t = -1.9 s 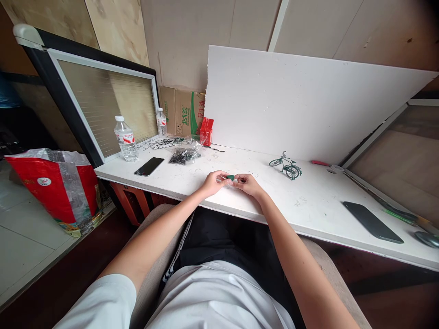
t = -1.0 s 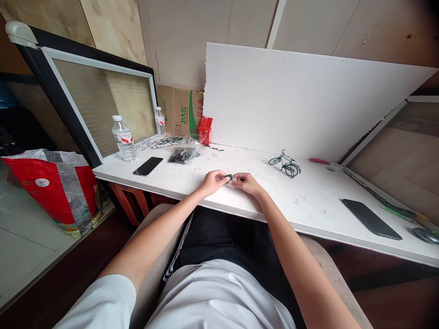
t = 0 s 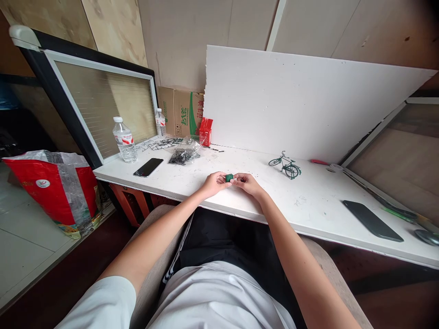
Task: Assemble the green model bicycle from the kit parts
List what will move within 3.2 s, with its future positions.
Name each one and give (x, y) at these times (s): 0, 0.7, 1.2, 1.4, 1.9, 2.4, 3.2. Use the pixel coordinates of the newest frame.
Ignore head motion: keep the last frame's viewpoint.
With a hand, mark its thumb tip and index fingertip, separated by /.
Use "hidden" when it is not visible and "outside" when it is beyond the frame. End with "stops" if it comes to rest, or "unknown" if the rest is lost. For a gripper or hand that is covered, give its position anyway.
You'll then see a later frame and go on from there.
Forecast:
small green plastic bag part: (229, 177) (228, 180) (228, 180) (228, 180) (229, 182) (229, 183) (246, 185)
left hand: (232, 184)/(228, 176) (229, 183)/(227, 173) (227, 183)/(225, 175) (226, 183)/(226, 179) (229, 185)/(226, 184) (229, 186)/(228, 184) (248, 193)/(243, 190)
right hand: (231, 181)/(233, 183) (230, 181)/(229, 179) (230, 183)/(229, 180) (230, 183)/(229, 180) (231, 185)/(232, 183) (231, 185)/(233, 184) (250, 184)/(254, 188)

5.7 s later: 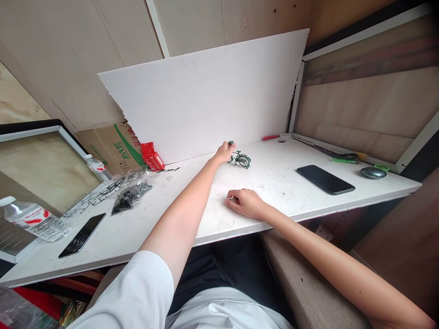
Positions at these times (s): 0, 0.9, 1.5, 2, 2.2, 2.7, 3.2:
small green plastic bag part: hidden (232, 151) (233, 151) (234, 153) (238, 153) (248, 153) (251, 152)

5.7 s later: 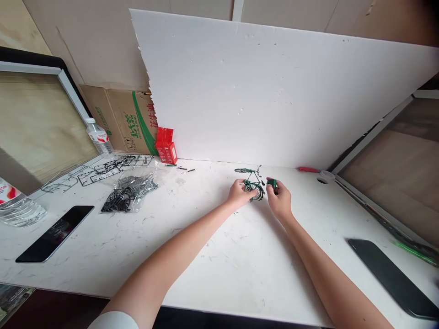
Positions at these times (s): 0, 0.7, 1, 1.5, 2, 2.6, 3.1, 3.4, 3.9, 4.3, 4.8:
small green plastic bag part: (272, 184) (265, 188) (264, 189) (265, 189) (265, 189) (266, 184) (260, 183) stops
left hand: (258, 192)/(247, 182) (253, 197)/(249, 184) (254, 198)/(251, 183) (252, 197)/(251, 183) (253, 199)/(253, 186) (252, 200)/(255, 188) (251, 198)/(253, 186) (254, 199)/(254, 186) (255, 199)/(254, 187) (255, 198)/(253, 185) (254, 197)/(252, 181)
right hand: (269, 186)/(266, 180) (260, 191)/(260, 186) (260, 189)/(259, 187) (261, 186)/(259, 182) (260, 186)/(258, 184) (264, 185)/(260, 191) (260, 186)/(259, 182) (258, 186)/(260, 183) (265, 186)/(260, 184) (258, 186)/(258, 193) (253, 190)/(259, 191)

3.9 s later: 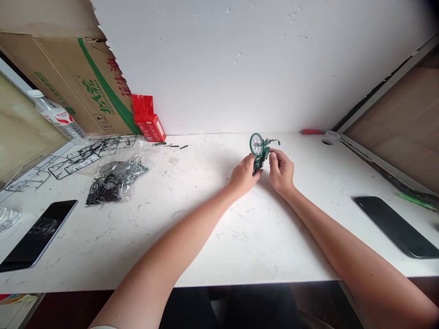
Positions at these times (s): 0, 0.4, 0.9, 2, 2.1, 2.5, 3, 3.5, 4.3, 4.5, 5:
small green plastic bag part: (265, 152) (264, 154) (266, 153) (271, 157) (272, 159) (271, 158) (268, 157) (265, 157) (265, 157) (267, 157) (271, 155)
left hand: (260, 169)/(259, 156) (259, 169)/(258, 154) (260, 168)/(256, 150) (253, 161)/(246, 147) (253, 161)/(247, 151) (254, 162)/(252, 158) (253, 162)/(251, 158) (250, 162)/(248, 158) (252, 164)/(251, 162) stops
right hand: (273, 153)/(266, 152) (265, 155)/(263, 162) (259, 160)/(265, 160) (266, 160)/(277, 156) (265, 160)/(275, 156) (264, 161)/(272, 153) (269, 163)/(277, 144) (277, 162)/(282, 156) (270, 163)/(275, 165) (271, 163)/(275, 165) (276, 164)/(280, 165)

